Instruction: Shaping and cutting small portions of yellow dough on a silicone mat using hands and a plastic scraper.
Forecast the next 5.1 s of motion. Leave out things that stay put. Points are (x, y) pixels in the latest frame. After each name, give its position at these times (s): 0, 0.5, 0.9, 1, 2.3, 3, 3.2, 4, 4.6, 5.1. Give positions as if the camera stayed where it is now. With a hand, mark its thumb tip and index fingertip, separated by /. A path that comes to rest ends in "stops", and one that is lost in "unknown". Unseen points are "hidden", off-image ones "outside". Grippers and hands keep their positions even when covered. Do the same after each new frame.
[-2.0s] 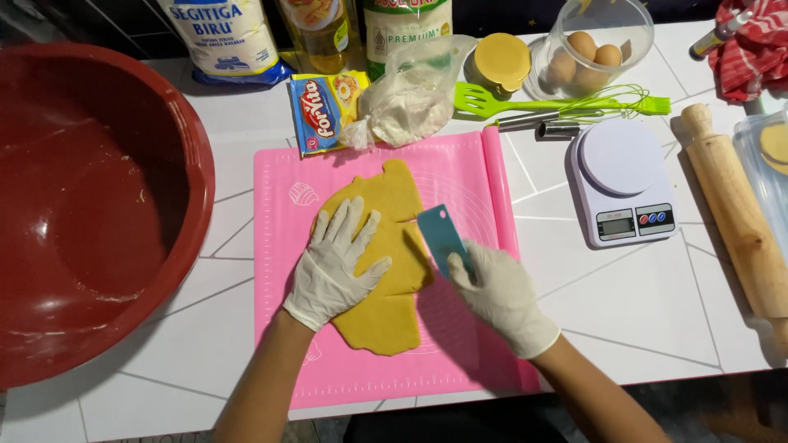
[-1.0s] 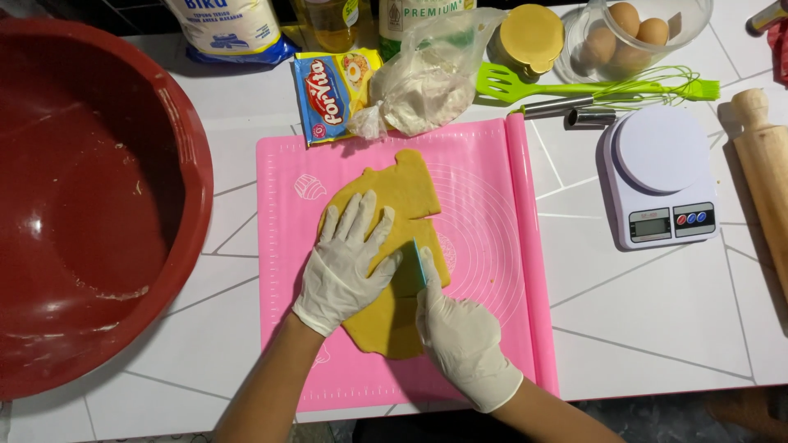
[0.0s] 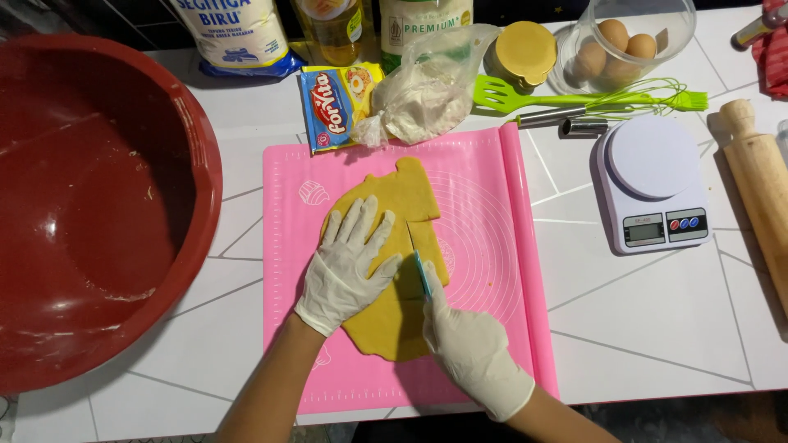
blue plastic dough scraper: (422, 274) (413, 233) (429, 289) (430, 296) (442, 257) (501, 204) stops
right hand: (438, 312)/(429, 270) (421, 274)/(424, 233) (444, 326)/(434, 285) (442, 337)/(438, 290) (463, 288)/(459, 256) (473, 248)/(482, 219) (430, 275)/(441, 246) (430, 249)/(431, 240) (420, 254)/(423, 228) (426, 242)/(430, 229)

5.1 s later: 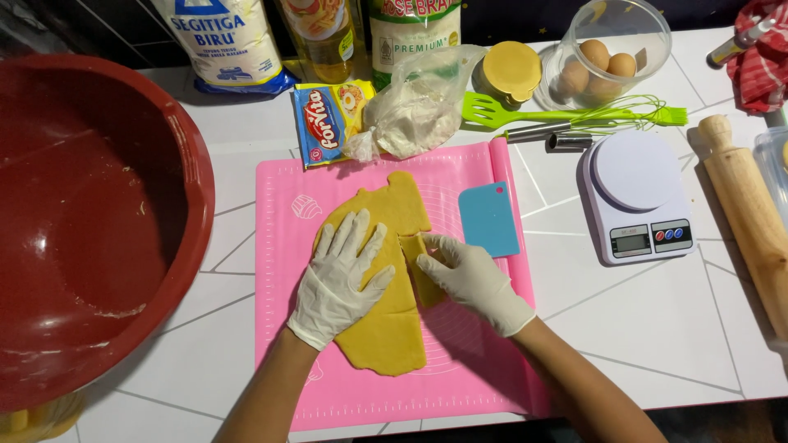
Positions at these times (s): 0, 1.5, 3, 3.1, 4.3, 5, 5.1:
blue plastic dough scraper: (488, 219) (386, 235) (404, 232) (428, 227) (409, 268) (409, 259) (422, 264)
small piece of yellow dough: (422, 269) (412, 281) stops
left hand: (393, 269)/(385, 225) (379, 257)/(345, 217) stops
right hand: (416, 256)/(421, 243) (422, 229)/(415, 225) (444, 228)/(424, 220) (460, 223)/(443, 215) (429, 298)/(418, 261) (422, 297)/(427, 268) (436, 293)/(452, 290)

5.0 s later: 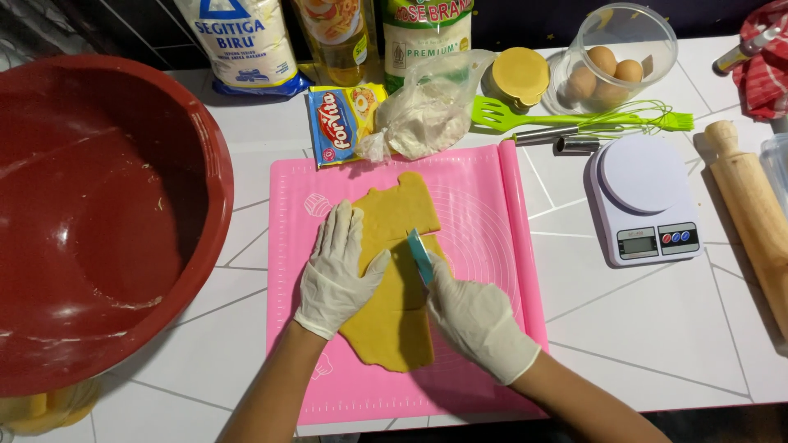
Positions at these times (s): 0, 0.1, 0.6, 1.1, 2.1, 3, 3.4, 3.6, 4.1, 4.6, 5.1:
blue plastic dough scraper: (420, 256) (432, 261) (398, 227) (387, 238) (470, 219) (381, 237) (422, 230) (415, 229) (488, 198) (497, 193) (497, 193)
right hand: (432, 294)/(437, 265) (445, 290)/(461, 288) (439, 232)/(437, 231) (441, 242)/(404, 230) (506, 226)/(493, 219) (408, 230)/(396, 230) (453, 225)/(444, 228) (448, 226)/(442, 229) (515, 210)/(510, 204) (463, 245)/(467, 206) (418, 253)/(438, 229)

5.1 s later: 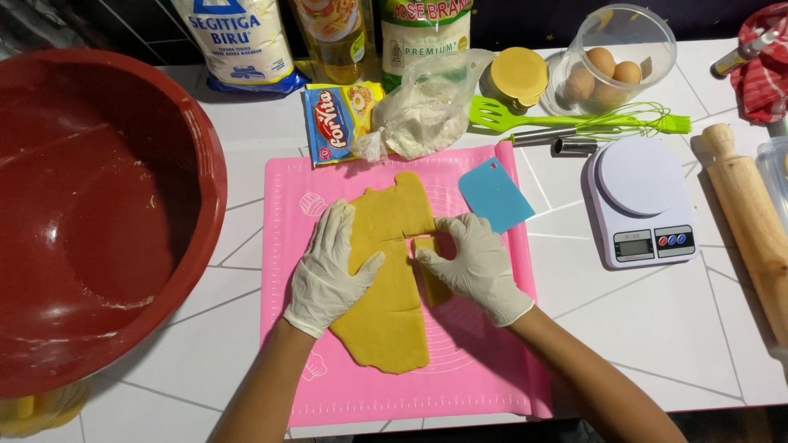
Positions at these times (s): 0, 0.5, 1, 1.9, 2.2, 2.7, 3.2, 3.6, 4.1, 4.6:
small piece of yellow dough: (432, 271) (432, 271) (445, 258) (497, 241) (483, 235) (489, 241) (493, 259) (514, 249) (646, 172) (648, 177)
left hand: (383, 257)/(351, 209) (382, 256)/(350, 209) (389, 257)/(369, 217) (461, 236)/(489, 226) (439, 222)/(478, 227) (456, 240)/(486, 232) (464, 258)/(474, 241) (469, 253)/(471, 231) (421, 253)/(423, 232) (426, 248)/(429, 230)
right hand: (414, 254)/(434, 230) (425, 264)/(436, 239) (453, 248)/(444, 227) (653, 271)/(670, 240) (662, 273)/(679, 240) (657, 265)/(656, 244) (519, 248)/(520, 248) (547, 234)/(538, 227) (681, 165)/(671, 168) (687, 169)/(690, 154)

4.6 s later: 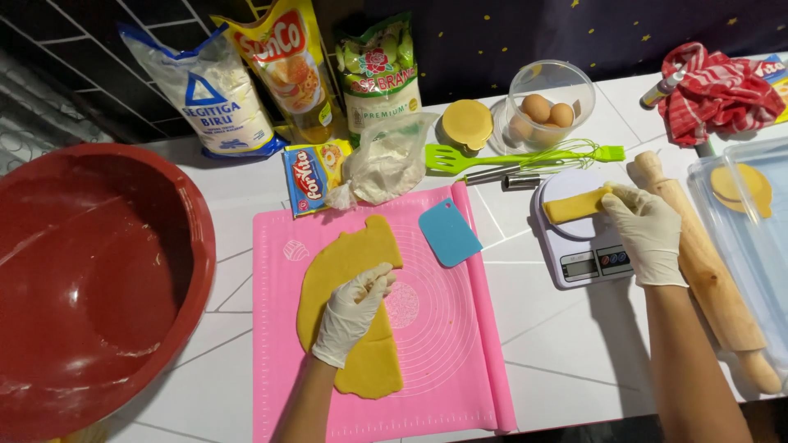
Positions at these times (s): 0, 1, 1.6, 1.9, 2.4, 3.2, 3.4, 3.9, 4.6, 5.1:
small piece of yellow dough: (576, 206) (574, 206) (571, 208) (575, 212) (441, 230) (399, 209) (418, 231) (423, 229) (425, 229) (415, 215)
left hand: (383, 282)/(388, 265) (376, 283)/(383, 268) (376, 282)/(384, 268) (377, 282)/(384, 268) (407, 209)/(418, 191) (406, 212)/(394, 171) (430, 246)/(399, 187) (422, 244)/(423, 210) (425, 240)/(420, 223) (407, 208)/(416, 201)
right hand: (608, 197)/(611, 183) (661, 222)/(651, 216) (597, 221)/(580, 184) (582, 221)/(581, 196) (443, 228)/(438, 200) (428, 216)/(416, 182) (426, 243)/(419, 203) (417, 248)/(413, 195) (413, 240)/(412, 204) (409, 231)/(414, 197)

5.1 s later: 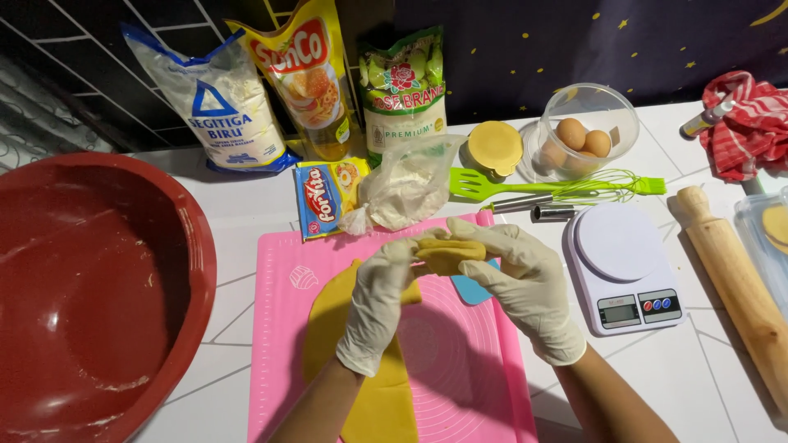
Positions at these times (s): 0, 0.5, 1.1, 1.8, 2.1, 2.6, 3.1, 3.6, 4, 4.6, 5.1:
small piece of yellow dough: (449, 255) (394, 282) (359, 280) (377, 284) (368, 273) (383, 269) (372, 271) (373, 253) (362, 275) (358, 277) (378, 251)
left hand: (445, 251)/(455, 241) (369, 228)/(398, 257) (333, 223)/(342, 280) (373, 224)/(385, 240) (349, 222)/(385, 236) (349, 224)/(384, 244) (340, 219)/(377, 225) (351, 213)/(375, 220) (332, 223)/(355, 269) (333, 219)/(347, 271) (370, 223)/(380, 213)
right hand: (444, 275)/(450, 235) (521, 226)/(501, 217) (538, 217)/(501, 224) (528, 198)/(505, 227) (538, 192)/(528, 230) stops

